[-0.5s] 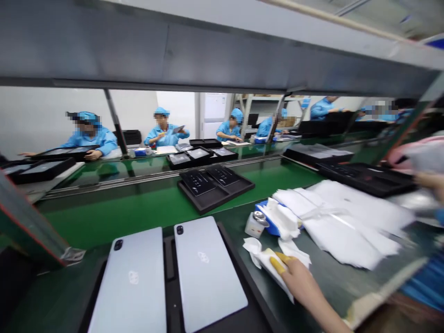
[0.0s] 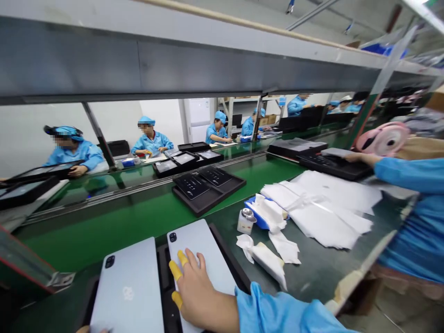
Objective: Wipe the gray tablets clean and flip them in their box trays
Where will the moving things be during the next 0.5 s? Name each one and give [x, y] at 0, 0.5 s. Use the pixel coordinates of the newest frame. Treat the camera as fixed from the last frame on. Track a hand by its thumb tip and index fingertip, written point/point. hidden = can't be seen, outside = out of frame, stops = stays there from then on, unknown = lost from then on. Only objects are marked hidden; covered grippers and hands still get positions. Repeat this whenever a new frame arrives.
gray tablet: [128, 294] [132, 285]
right hand: [173, 292]/[173, 262] [195, 267]/[183, 235]

